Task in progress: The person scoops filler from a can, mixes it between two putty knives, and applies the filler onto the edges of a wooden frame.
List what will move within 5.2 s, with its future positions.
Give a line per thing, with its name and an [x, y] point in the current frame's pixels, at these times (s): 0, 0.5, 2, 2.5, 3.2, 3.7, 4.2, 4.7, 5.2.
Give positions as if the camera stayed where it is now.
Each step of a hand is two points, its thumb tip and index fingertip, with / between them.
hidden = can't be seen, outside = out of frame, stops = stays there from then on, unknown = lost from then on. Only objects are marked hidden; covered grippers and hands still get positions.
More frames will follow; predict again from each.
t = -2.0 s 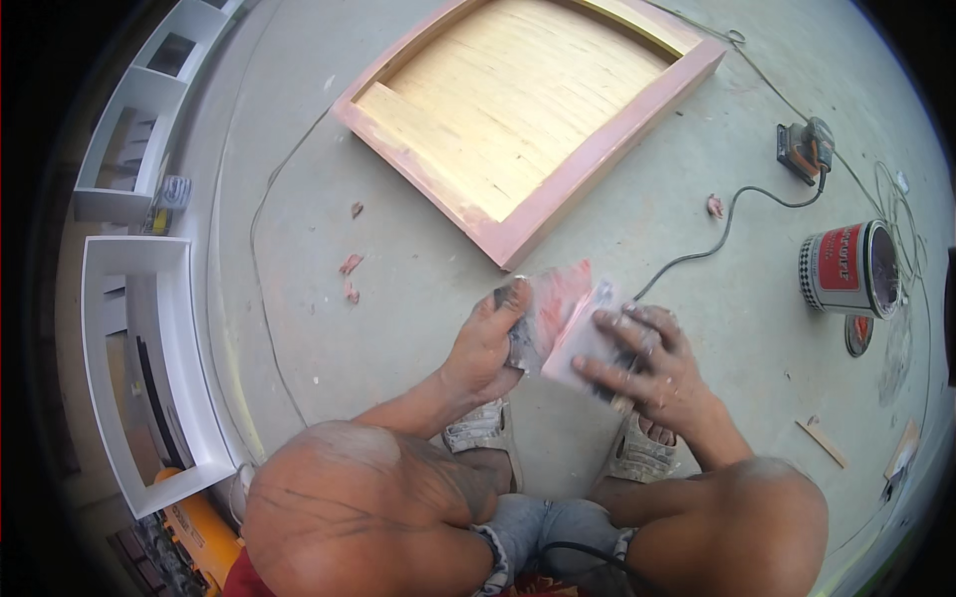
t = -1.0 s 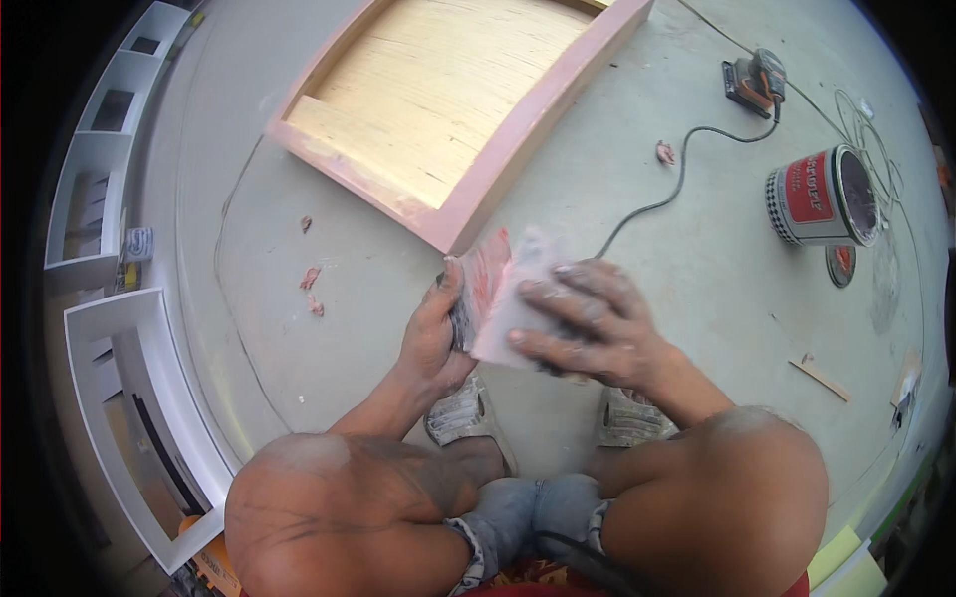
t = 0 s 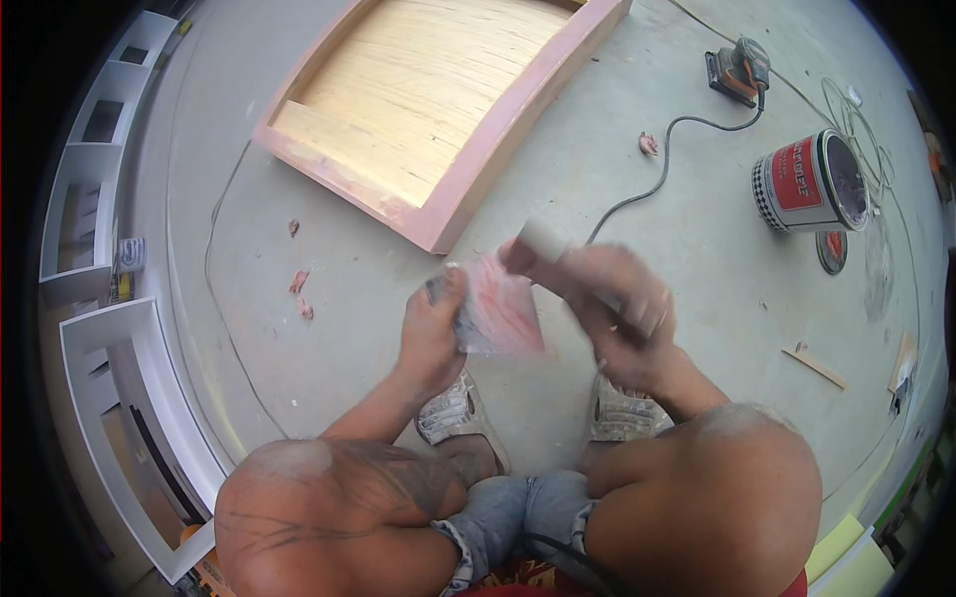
metal putty knife with dark grip and blob of pink filler: [494, 309] [445, 271] [349, 319] [343, 312] [348, 317] [345, 321] [345, 314] [346, 307] [330, 317]
wide putty knife with wooden grip: [550, 264] [586, 244] [489, 242] [477, 238] [462, 255] [454, 250] [376, 324] [451, 273] [454, 274]
left hand: [453, 267]/[490, 264] [386, 266]/[426, 236] [319, 339]/[331, 317] [294, 322]/[322, 296] [303, 300]/[330, 272] [300, 304]/[333, 279] [340, 318]/[376, 300] [320, 323]/[328, 288] [334, 332]/[335, 304]
right hand: [572, 297]/[555, 257] [593, 286]/[572, 249] [491, 231]/[491, 226] [488, 228]/[481, 222] [466, 250]/[465, 246] [455, 238]/[457, 236] [413, 330]/[382, 309] [465, 279]/[459, 261] [469, 271]/[456, 269]

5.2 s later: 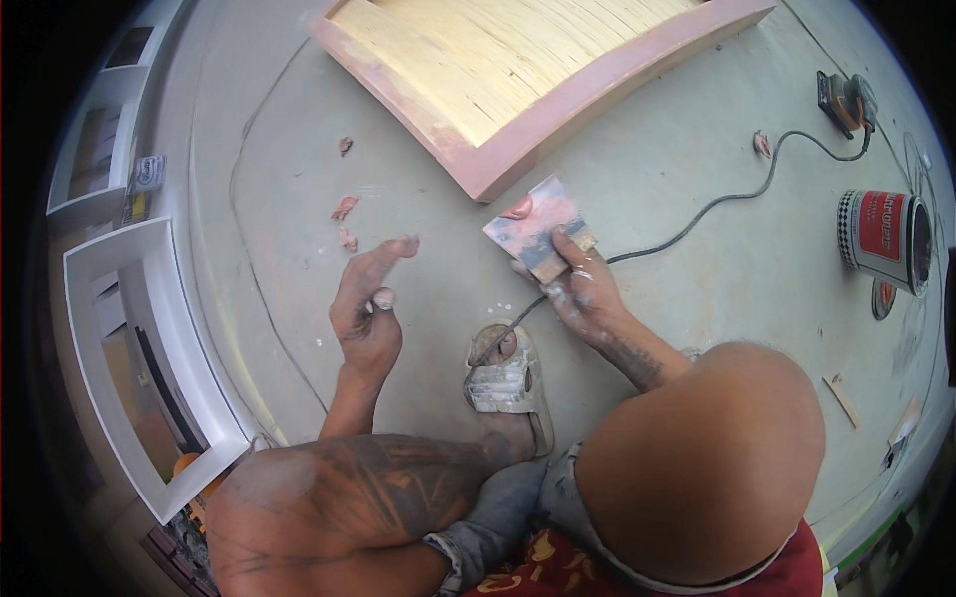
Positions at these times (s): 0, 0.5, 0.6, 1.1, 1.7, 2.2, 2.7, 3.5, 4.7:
metal putty knife with dark grip and blob of pink filler: [393, 260] [391, 265] [390, 265] [386, 264] [374, 255] [389, 299] [370, 278] [383, 280] [549, 160]
wide putty knife with wooden grip: [539, 228] [530, 214] [530, 214] [527, 209] [495, 194] [480, 256] [530, 209] [484, 199] [630, 198]
left hand: [396, 279]/[401, 245] [379, 286]/[383, 250] [375, 285]/[381, 249] [372, 281]/[376, 250] [325, 267]/[351, 245] [345, 272]/[384, 256] [317, 255]/[363, 226] [344, 257]/[382, 238] [537, 211]/[555, 171]
right hand: [560, 229]/[541, 222] [542, 216]/[530, 211] [542, 216]/[530, 209] [532, 208]/[529, 200] [519, 197]/[504, 184] [501, 298]/[467, 265] [535, 209]/[530, 202] [490, 240]/[489, 198] [664, 187]/[644, 183]

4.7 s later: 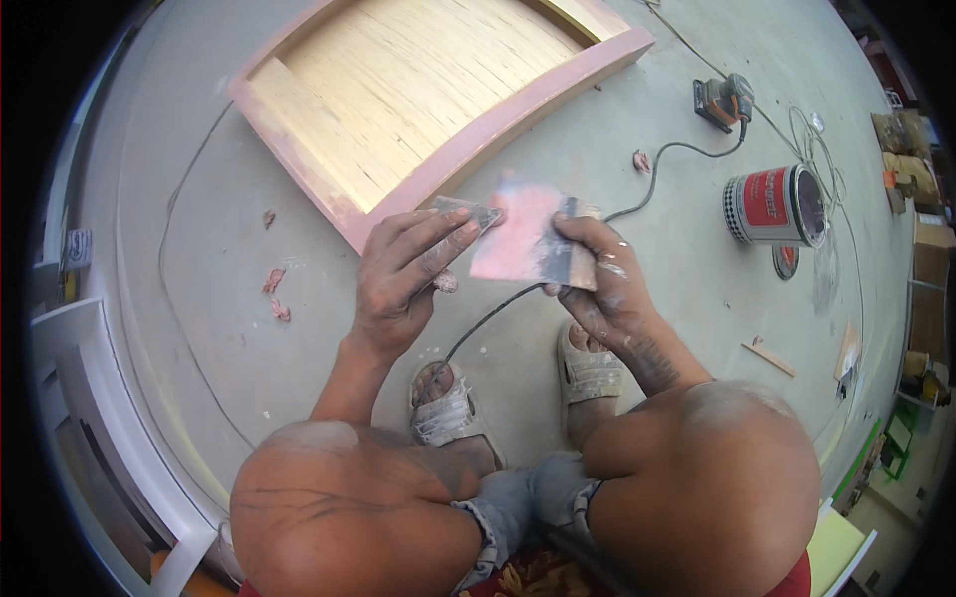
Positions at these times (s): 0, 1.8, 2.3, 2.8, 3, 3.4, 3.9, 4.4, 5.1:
metal putty knife with dark grip and blob of pink filler: [463, 216] [412, 279] [397, 293] [396, 298] [399, 299] [395, 294] [396, 295] [393, 296] [384, 300]
wide putty knife with wooden grip: [532, 236] [558, 162] [532, 160] [527, 157] [533, 155] [561, 160] [598, 100] [622, 99] [643, 93]
left hand: [458, 260]/[468, 225] [388, 294]/[386, 270] [342, 294]/[372, 262] [341, 301]/[368, 267] [343, 301]/[370, 268] [340, 297]/[369, 264] [341, 293]/[372, 260] [339, 293]/[370, 261] [334, 298]/[363, 267]
right hand: [559, 222]/[542, 221] [572, 161]/[564, 157] [543, 158]/[536, 156] [537, 150]/[532, 148] [543, 149]/[538, 143] [578, 157]/[566, 154] [611, 98]/[602, 95] [638, 97]/[628, 93] [656, 88]/[648, 89]

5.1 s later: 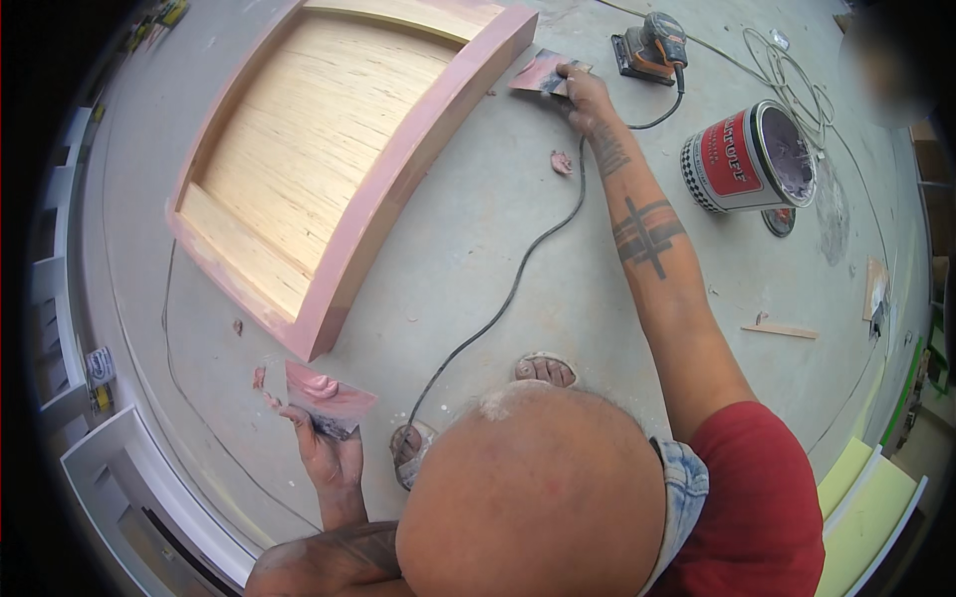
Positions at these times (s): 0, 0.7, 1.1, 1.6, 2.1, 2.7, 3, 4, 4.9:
metal putty knife with dark grip and blob of pink filler: [326, 398] [329, 402] [335, 398] [328, 400] [328, 405] [324, 409] [326, 408] [327, 282] [391, 210]
wide putty knife with wooden grip: [547, 75] [522, 70] [531, 33] [556, 43] [537, 44] [527, 46] [536, 38] [364, 361] [598, 186]
wooden frame with pink edges: [332, 149] [332, 149] [332, 149] [332, 149] [332, 149] [332, 149] [332, 149] [332, 149] [321, 120]
left hand: [282, 412]/[302, 374] [286, 415]/[301, 377] [289, 408]/[308, 369] [282, 411]/[300, 372] [282, 415]/[300, 378] [280, 421]/[298, 382] [282, 422]/[300, 384] [297, 318]/[341, 279] [366, 164]/[396, 186]
right hand: [558, 64]/[552, 67] [536, 57]/[533, 57] [544, 19]/[544, 22] [564, 30]/[561, 33] [549, 31]/[549, 35] [539, 32]/[545, 35] [545, 25]/[551, 27] [415, 388]/[380, 417] [624, 183]/[606, 179]

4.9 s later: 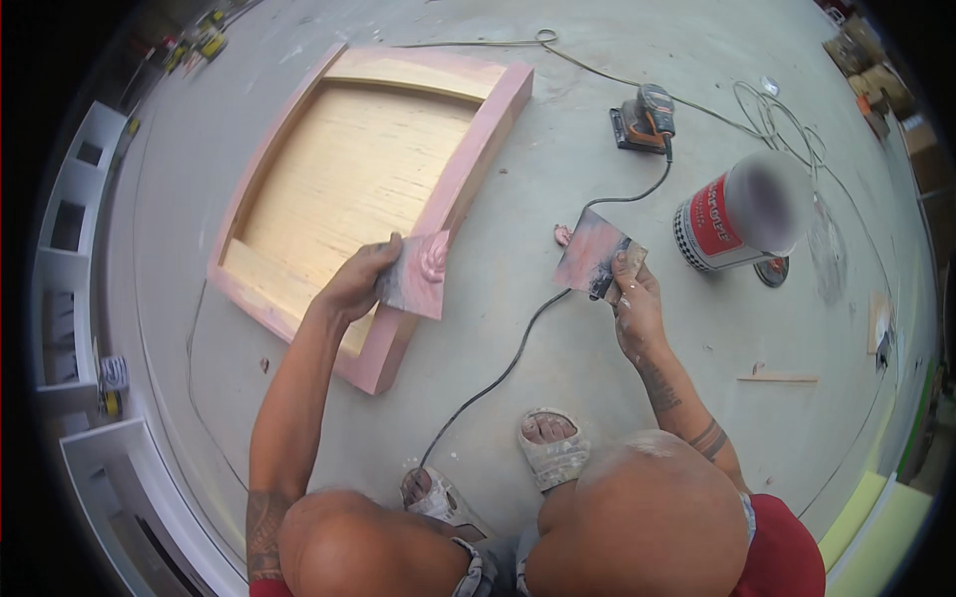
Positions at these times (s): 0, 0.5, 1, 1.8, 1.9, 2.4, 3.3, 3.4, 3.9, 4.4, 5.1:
metal putty knife with dark grip and blob of pink filler: [417, 273] [331, 357] [362, 333] [358, 345] [359, 339] [362, 332] [380, 298] [387, 293] [366, 302] [362, 311] [360, 321]
wide putty knife with wooden grip: [597, 255] [542, 254] [542, 234] [552, 212] [567, 236] [574, 211] [563, 213] [597, 197] [580, 202] [569, 201] [566, 198]
wooden frame with pink edges: [358, 187] [372, 213] stops
left hand: [397, 231]/[422, 251] [318, 324]/[335, 327] [354, 287]/[379, 289] [351, 304]/[373, 310] [353, 301]/[377, 306] [357, 298]/[384, 291] [401, 330]/[400, 282] [356, 294]/[380, 263] [314, 284]/[363, 261] [306, 293]/[357, 271] [306, 303]/[357, 277]
right hand: [620, 252]/[605, 248] [551, 252]/[543, 248] [549, 231]/[541, 228] [568, 215]/[557, 205] [580, 234]/[571, 225] [584, 211]/[573, 209] [590, 220]/[578, 210] [615, 200]/[606, 192] [589, 197]/[584, 193] [578, 189]/[572, 190] [568, 186]/[573, 190]

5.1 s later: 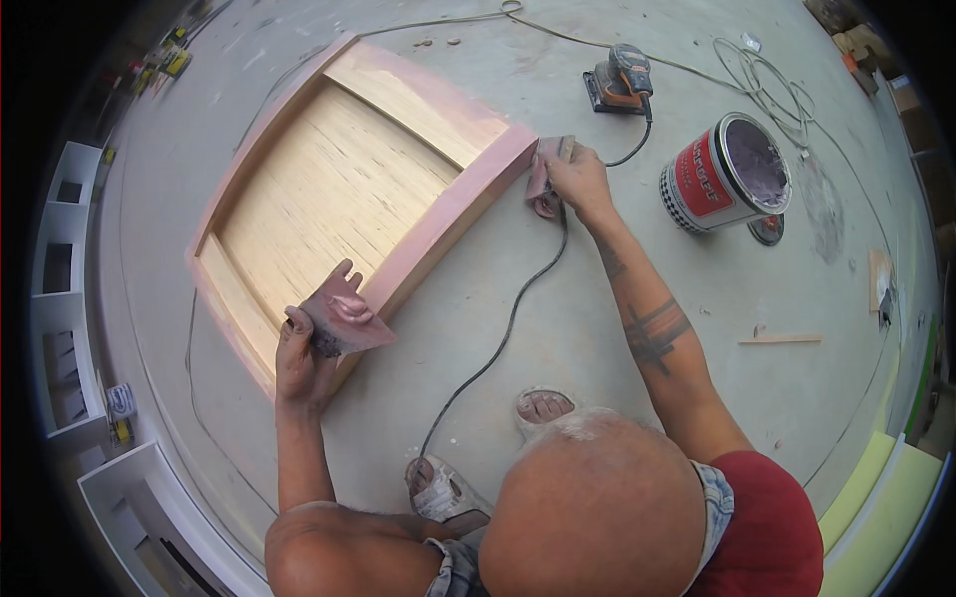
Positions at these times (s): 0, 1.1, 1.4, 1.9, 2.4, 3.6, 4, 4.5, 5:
metal putty knife with dark grip and blob of pink filler: [344, 316] [343, 317] [349, 304] [365, 315] [344, 307] [351, 361] [425, 389] [425, 396] [420, 397]
wide putty knife with wooden grip: [548, 167] [544, 181] [540, 178] [552, 168] [516, 214] [531, 162] [506, 161] stops
left hand: [287, 306]/[337, 272] [287, 303]/[330, 272] [308, 279]/[341, 285] [347, 285]/[372, 279] [298, 284]/[344, 268] [366, 401]/[358, 342] [382, 390]/[429, 358] [380, 401]/[436, 371] [375, 400]/[433, 375]
right hand: [549, 154]/[555, 159] [551, 175]/[548, 171] [547, 175]/[541, 169] [557, 167]/[555, 160] [518, 256]/[508, 207] [554, 192]/[538, 166] [551, 159]/[513, 156] [549, 152]/[513, 155] [543, 151]/[501, 152]

